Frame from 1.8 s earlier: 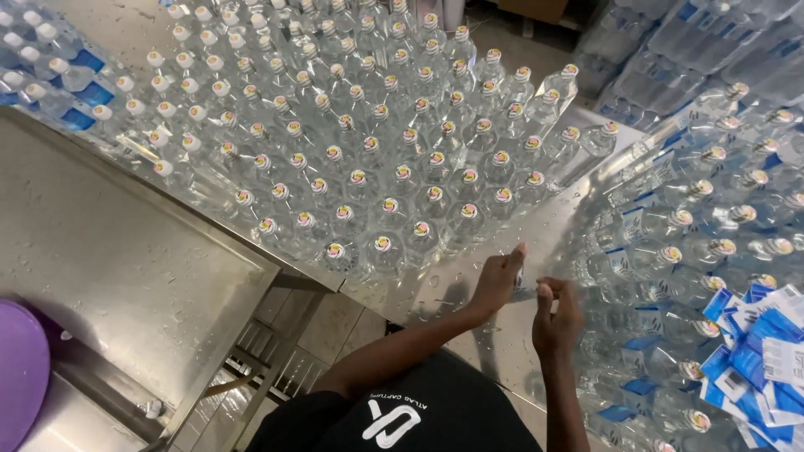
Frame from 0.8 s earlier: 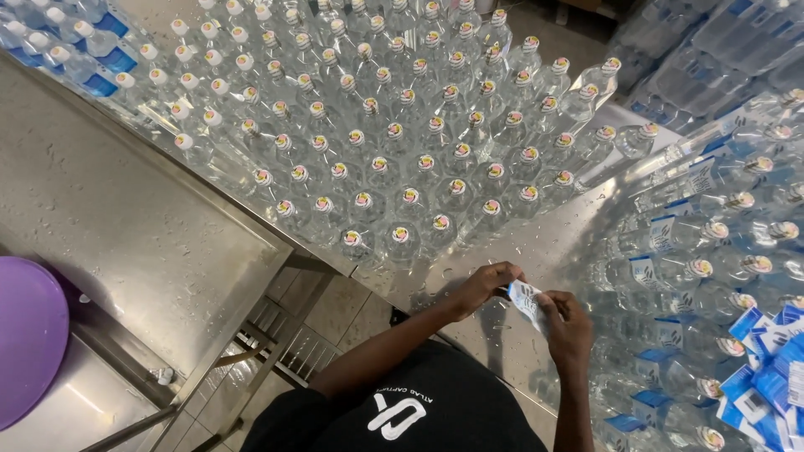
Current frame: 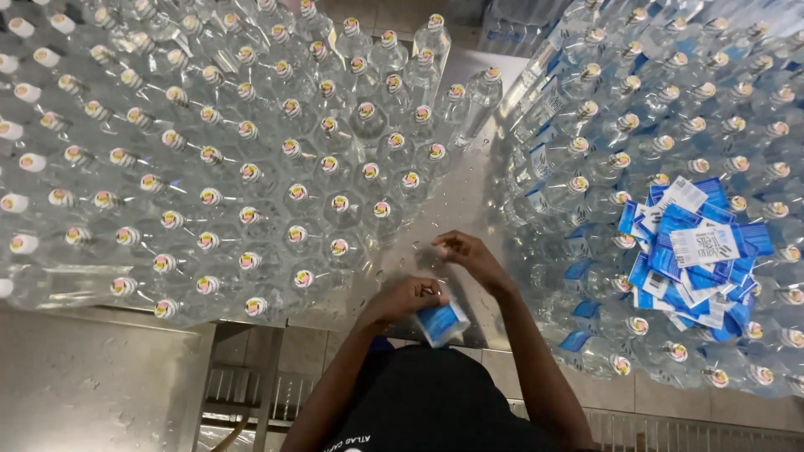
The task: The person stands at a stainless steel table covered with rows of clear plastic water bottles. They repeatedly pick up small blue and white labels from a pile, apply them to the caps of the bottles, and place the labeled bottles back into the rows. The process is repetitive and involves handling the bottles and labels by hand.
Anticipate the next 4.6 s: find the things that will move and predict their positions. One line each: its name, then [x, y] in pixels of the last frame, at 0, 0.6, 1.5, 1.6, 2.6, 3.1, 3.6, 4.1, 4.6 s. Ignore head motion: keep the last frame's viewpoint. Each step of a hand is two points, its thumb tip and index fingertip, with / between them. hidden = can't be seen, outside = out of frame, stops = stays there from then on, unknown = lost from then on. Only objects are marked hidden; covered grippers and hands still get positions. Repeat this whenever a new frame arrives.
blue and white sleeve label: [441, 321] [420, 287] [465, 267] [463, 269] [458, 265] [460, 274] stops
clear plastic water bottle: [484, 97] [492, 117] [478, 276] [483, 279] [477, 269] [477, 276] [474, 275] [472, 277] [468, 276]
left hand: [446, 296]/[437, 305] [417, 270]/[430, 258] [458, 256]/[483, 250] [454, 260]/[481, 257] [455, 253]/[467, 238] [463, 245]/[471, 229] [453, 275]/[459, 250] [449, 277]/[455, 251] [445, 284]/[445, 275]
right hand: [443, 247]/[439, 238] [459, 142]/[493, 112] [455, 291]/[480, 245] [482, 286]/[491, 249] [491, 264]/[482, 242] [505, 293]/[503, 267] [495, 265]/[482, 251] [498, 270]/[483, 253] [498, 273]/[483, 253]

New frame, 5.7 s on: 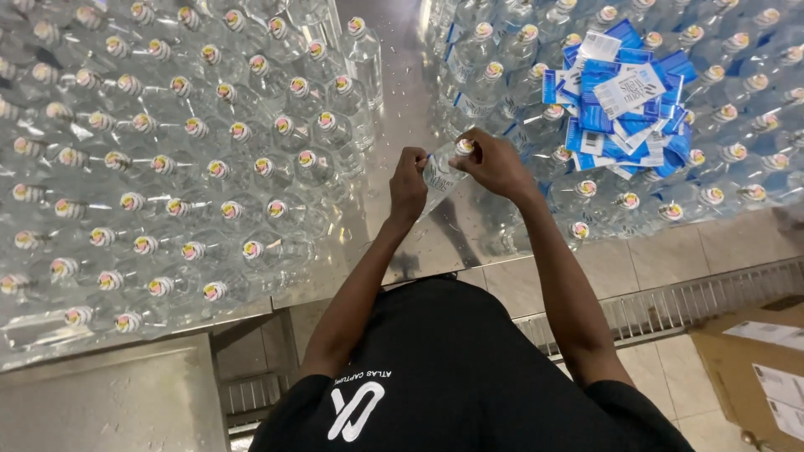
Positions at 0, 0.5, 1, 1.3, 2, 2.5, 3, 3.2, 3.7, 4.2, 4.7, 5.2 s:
blue and white sleeve label: [441, 176] [480, 145] stops
clear plastic water bottle: [445, 169] [486, 140] stops
blue and white sleeve label: [631, 90] [631, 90] [631, 90] [645, 74] [473, 160] [418, 169] [407, 194] [399, 195] [394, 198] [380, 201] stops
left hand: [420, 157]/[424, 160] [448, 136]/[454, 135] [467, 130]/[469, 129] [450, 136]/[449, 132] [446, 137]/[452, 125] [400, 170]/[393, 164] [395, 161]/[408, 187] [376, 156]/[390, 188] [402, 196]/[388, 186] [380, 186]/[367, 202] [357, 191]/[343, 201] [366, 193]/[368, 198]
right hand: [456, 163]/[457, 143] [507, 130]/[507, 111] [614, 110]/[624, 69] [624, 90]/[624, 79] [490, 174]/[477, 167] [430, 149]/[437, 159] [403, 183]/[417, 186] [402, 192]/[414, 174] [406, 197]/[407, 196] [391, 199]/[393, 197] [384, 191]/[381, 192] [394, 186]/[392, 195]

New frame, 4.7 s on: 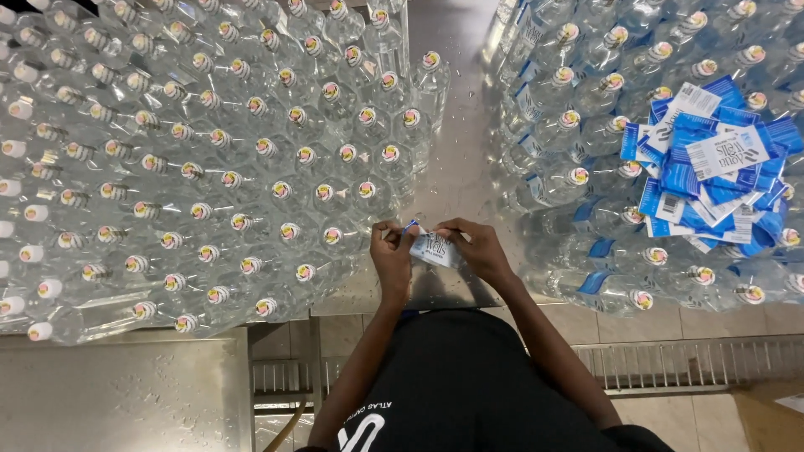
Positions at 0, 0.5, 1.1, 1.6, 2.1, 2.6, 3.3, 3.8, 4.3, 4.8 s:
blue and white sleeve label: [430, 246] [436, 244] [433, 244] [451, 244] [431, 259] [417, 254] [472, 241] [467, 248] stops
clear plastic water bottle: [430, 87] [430, 87] [430, 87] [430, 87] [430, 87] [454, 131] [462, 239] stops
left hand: [413, 227]/[399, 234] [424, 233]/[424, 236] [413, 227]/[415, 231] [434, 240]/[431, 254] [407, 239]/[419, 243] [409, 255]/[410, 234] [472, 245]/[470, 225] [470, 251]/[476, 222] [448, 233]/[461, 212] [445, 237]/[453, 213]
right hand: [441, 231]/[437, 231] [453, 228]/[448, 236] [446, 225]/[440, 235] [447, 217]/[444, 228] [436, 130]/[453, 77] [436, 160]/[463, 113] [451, 267]/[456, 230] [488, 239]/[482, 217] [485, 232]/[474, 216] [489, 238]/[478, 217]

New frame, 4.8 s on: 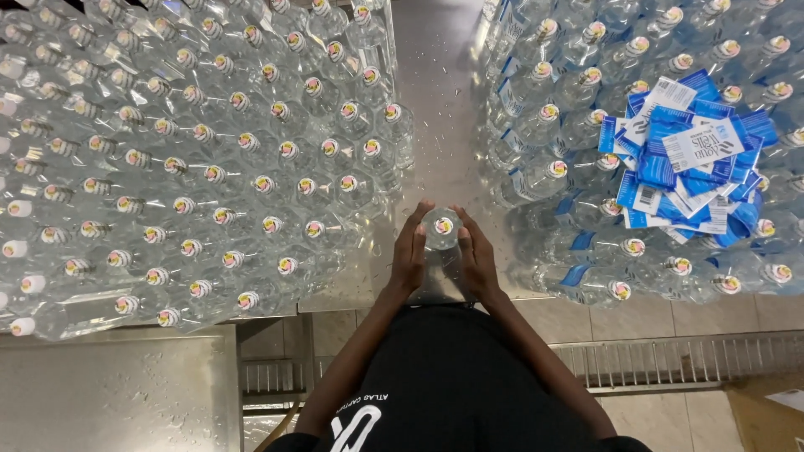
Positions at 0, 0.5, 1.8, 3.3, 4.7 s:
blue and white sleeve label: [441, 235] [440, 234] [441, 232] [465, 221] [525, 223]
clear plastic water bottle: [441, 232] [441, 231] [442, 229] [467, 221] [535, 221]
left hand: [419, 226]/[429, 203] [417, 218]/[426, 201] [416, 189]/[436, 186] [438, 212]/[442, 213] [527, 239]/[500, 211]
right hand: [463, 226]/[453, 207] [467, 222]/[457, 205] [424, 251]/[449, 213] [448, 254]/[480, 234] [701, 143]/[752, 118]

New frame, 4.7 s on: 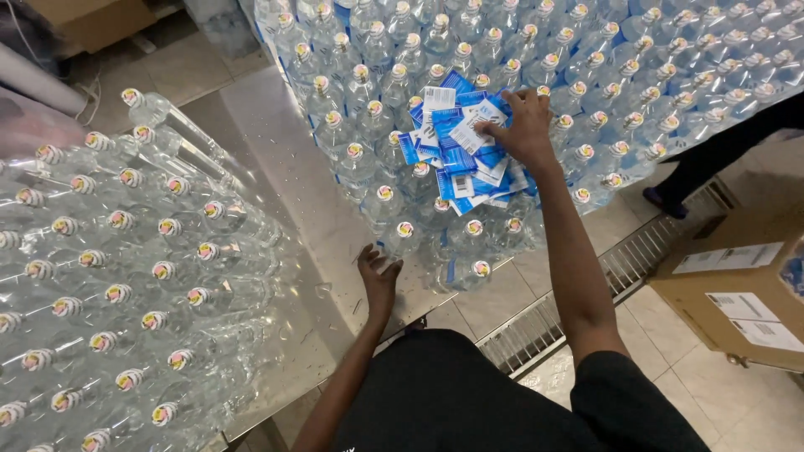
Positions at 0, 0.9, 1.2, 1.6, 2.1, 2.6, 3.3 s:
blue and white sleeve label: [479, 127] [431, 176] [336, 262] [328, 286] [289, 311] [286, 308] [284, 316]
left hand: [400, 259]/[369, 245] [361, 245]/[377, 228] [334, 255]/[338, 250] [307, 282]/[318, 283] [241, 295]/[278, 316] [267, 301]/[263, 290] [285, 293]/[278, 303]
right hand: [481, 125]/[504, 93] [450, 177]/[470, 158] [367, 252]/[381, 225] [326, 258]/[348, 261] [288, 279]/[305, 288] [298, 298]/[307, 293] [290, 323]/[297, 308]

